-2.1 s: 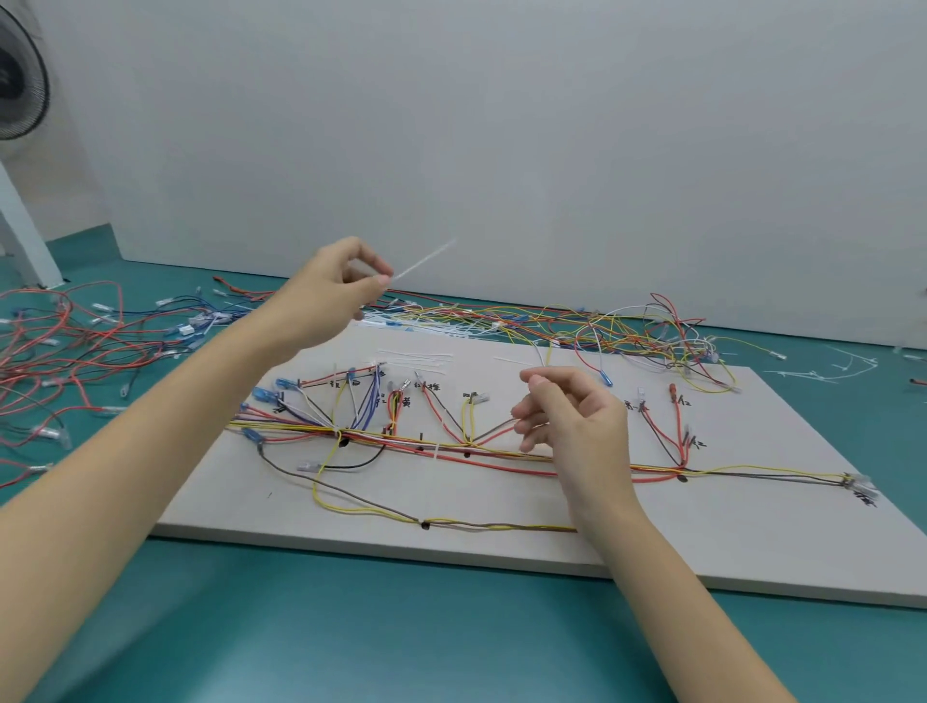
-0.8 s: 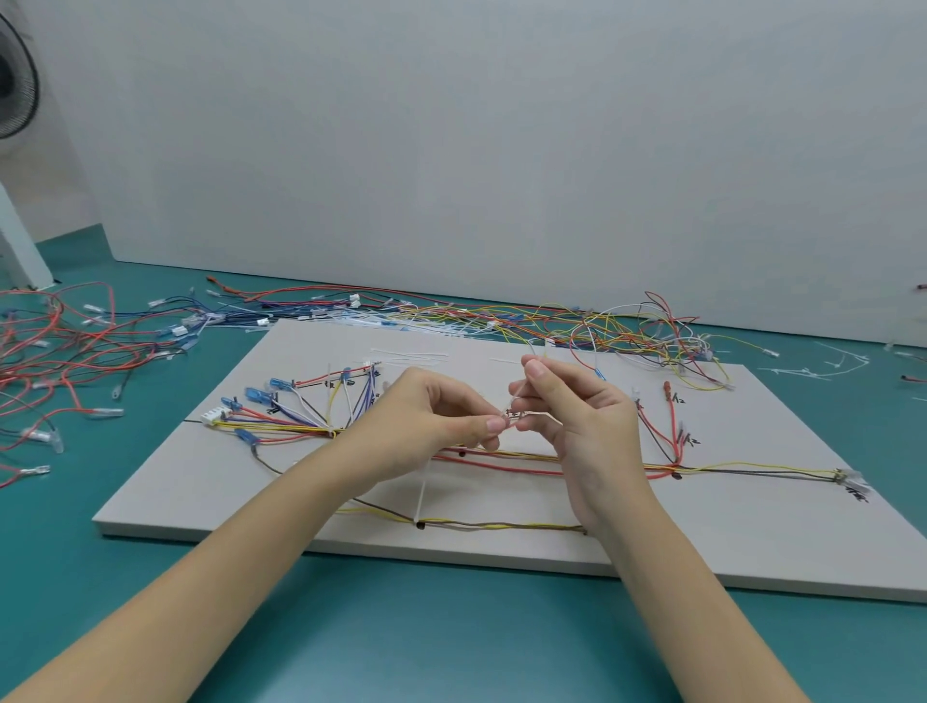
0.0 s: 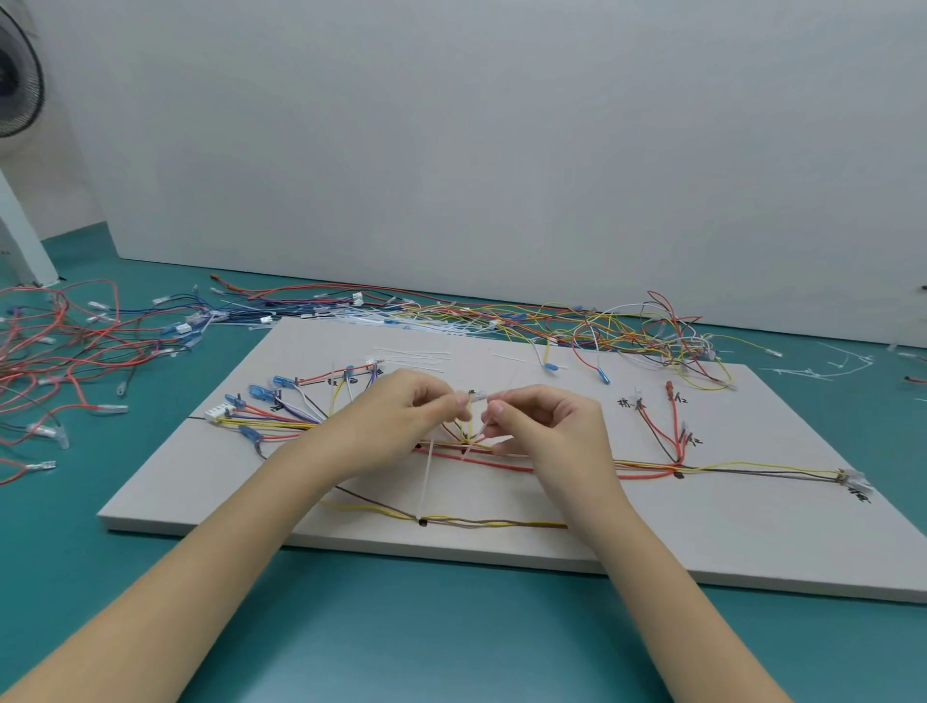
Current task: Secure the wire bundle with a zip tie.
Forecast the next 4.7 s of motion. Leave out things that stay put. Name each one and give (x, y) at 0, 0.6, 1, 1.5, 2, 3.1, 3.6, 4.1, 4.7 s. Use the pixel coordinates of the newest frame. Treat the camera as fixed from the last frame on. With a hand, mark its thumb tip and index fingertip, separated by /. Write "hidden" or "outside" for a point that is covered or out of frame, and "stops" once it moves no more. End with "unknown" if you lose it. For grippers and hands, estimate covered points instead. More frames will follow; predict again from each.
white zip tie: (479, 399) (485, 405) (513, 391) (479, 389) (463, 400) (444, 405) (440, 409) (439, 411) (448, 405)
left hand: (469, 394)/(475, 422) (457, 421)/(470, 421) (460, 420)/(462, 415) (430, 422)/(470, 425) (415, 435)/(467, 429) (423, 429)/(459, 424) (428, 432)/(459, 429) (421, 427)/(452, 419) (422, 430)/(467, 433)
right hand: (493, 407)/(488, 405) (489, 429)/(475, 419) (499, 416)/(496, 409) (474, 411)/(469, 406) (474, 414)/(458, 407) (462, 405)/(447, 406) (457, 403)/(445, 411) (461, 408)/(445, 414) (460, 426)/(462, 426)

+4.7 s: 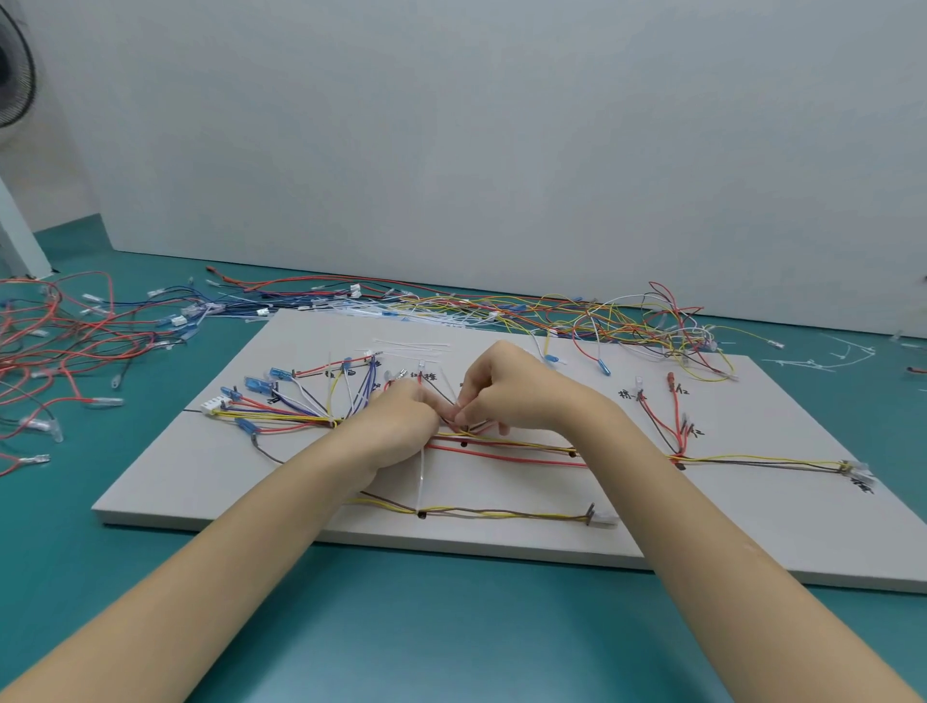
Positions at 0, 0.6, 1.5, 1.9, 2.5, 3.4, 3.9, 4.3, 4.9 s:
white zip tie: (448, 397) (454, 390) (474, 423) (471, 424) (471, 423) (478, 392) (475, 410) (471, 420) (472, 433)
left hand: (421, 422)/(467, 425) (438, 416)/(471, 425) (472, 412)/(476, 407) (465, 417)/(475, 414) (465, 416)/(472, 418) (473, 411)/(477, 420) (470, 394)/(473, 418) (467, 409)/(471, 417) (473, 414)/(472, 423)
right hand: (459, 418)/(462, 418) (463, 398)/(468, 419) (490, 411)/(482, 419) (477, 443)/(468, 433) (484, 434)/(467, 432) (484, 425)/(474, 426) (487, 424)/(478, 429) (485, 433)/(475, 431) (474, 445)/(484, 444)

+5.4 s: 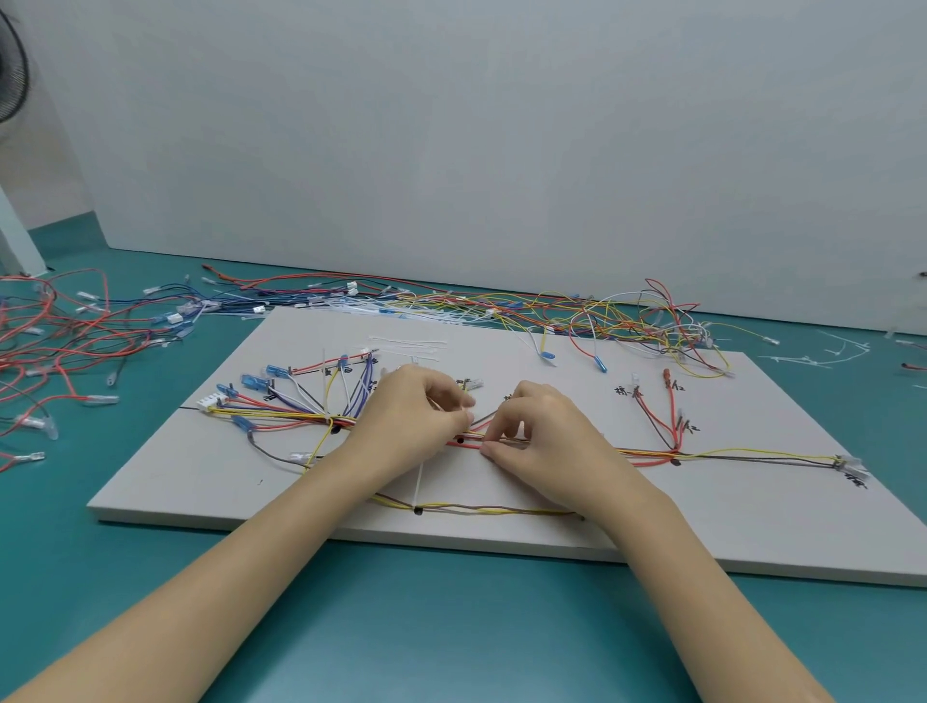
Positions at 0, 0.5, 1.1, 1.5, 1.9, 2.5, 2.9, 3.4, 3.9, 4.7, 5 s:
white zip tie: (471, 429) (472, 430) (472, 431) (471, 431) (468, 434) (476, 426) (474, 415) (466, 411) (473, 421) (471, 418) (465, 413)
left hand: (468, 414)/(474, 415) (463, 399)/(467, 412) (462, 396)/(468, 400) (466, 403)/(475, 397) (466, 408)/(475, 401) (452, 419)/(478, 423) (480, 424)/(473, 424) (473, 421)/(477, 424) (457, 411)/(472, 405) (457, 411)/(467, 403) (449, 403)/(462, 394)
right hand: (481, 441)/(483, 443) (483, 448)/(478, 450) (496, 445)/(496, 458) (497, 452)/(498, 456) (487, 441)/(485, 430) (488, 418)/(494, 419) (472, 396)/(473, 402) (465, 406)/(460, 404) (494, 403)/(492, 412) (495, 392)/(490, 398) (489, 401)/(489, 411)

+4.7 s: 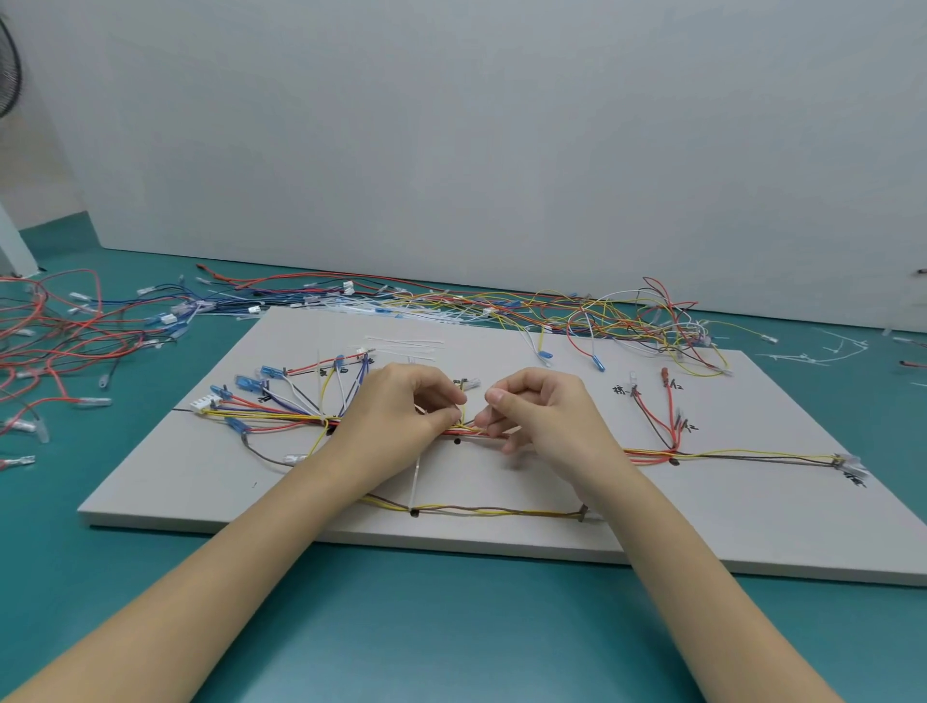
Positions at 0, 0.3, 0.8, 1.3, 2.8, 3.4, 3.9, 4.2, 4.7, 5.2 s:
left hand: (454, 411)/(464, 404) (446, 403)/(459, 394) (452, 409)/(465, 392) (462, 399)/(479, 394) (460, 408)/(465, 386) (454, 403)/(465, 387) (448, 401)/(462, 395) (444, 406)/(461, 399) (441, 402)/(460, 403) (435, 405)/(454, 405)
right hand: (493, 393)/(487, 398) (486, 402)/(487, 411) (495, 392)/(495, 401) (484, 400)/(478, 399) (477, 415)/(473, 426) (490, 420)/(477, 425) (488, 413)/(478, 416) (495, 414)/(484, 416) (502, 428)/(491, 416) (512, 432)/(481, 440)

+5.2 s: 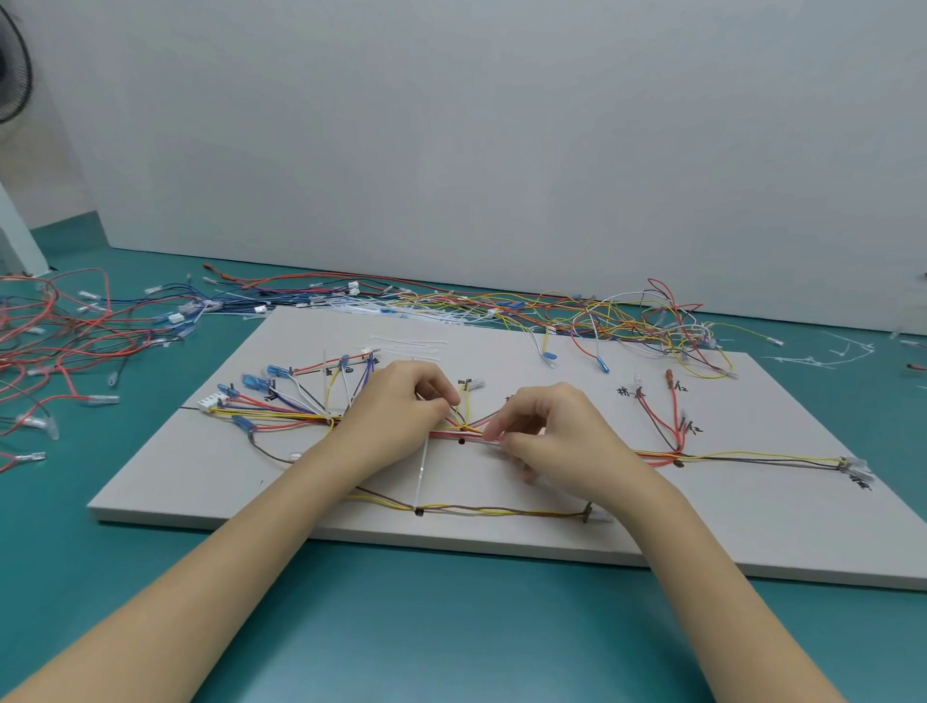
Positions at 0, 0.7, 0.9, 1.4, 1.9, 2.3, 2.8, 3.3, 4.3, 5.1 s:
left hand: (440, 405)/(459, 405) (453, 397)/(466, 400) (450, 401)/(455, 409) (445, 395)/(442, 410) (443, 403)/(443, 415) (448, 407)/(446, 417) (471, 408)/(467, 411) (462, 416)/(470, 393) (464, 413)/(468, 396) (467, 415)/(472, 401)
right hand: (516, 433)/(486, 440) (505, 433)/(490, 442) (504, 428)/(497, 439) (500, 435)/(515, 453) (502, 453)/(503, 465) (496, 444)/(493, 460) (487, 402)/(480, 422) (477, 417)/(487, 403) (472, 413)/(468, 427) (477, 415)/(474, 429)

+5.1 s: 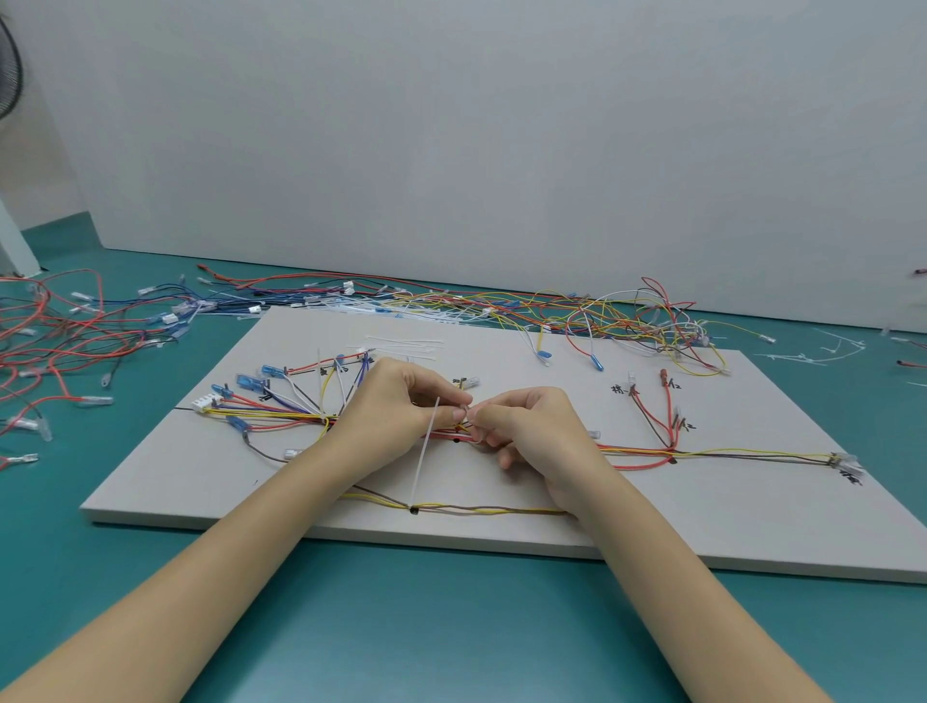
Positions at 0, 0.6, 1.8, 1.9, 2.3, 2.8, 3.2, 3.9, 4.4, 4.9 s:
left hand: (462, 414)/(467, 399) (461, 416)/(469, 400) (448, 407)/(464, 402) (450, 405)/(464, 402) (460, 404)/(466, 395) (447, 394)/(471, 393) (464, 386)/(468, 374) (468, 421)/(468, 429) (465, 428)/(469, 429) (426, 352)/(433, 354)
right hand: (472, 414)/(469, 428) (473, 413)/(469, 428) (464, 413)/(469, 403) (463, 412)/(468, 402) (461, 399)/(460, 407) (471, 414)/(471, 425) (463, 404)/(464, 412) (473, 397)/(477, 405) (481, 390)/(481, 404) (560, 406)/(562, 422)

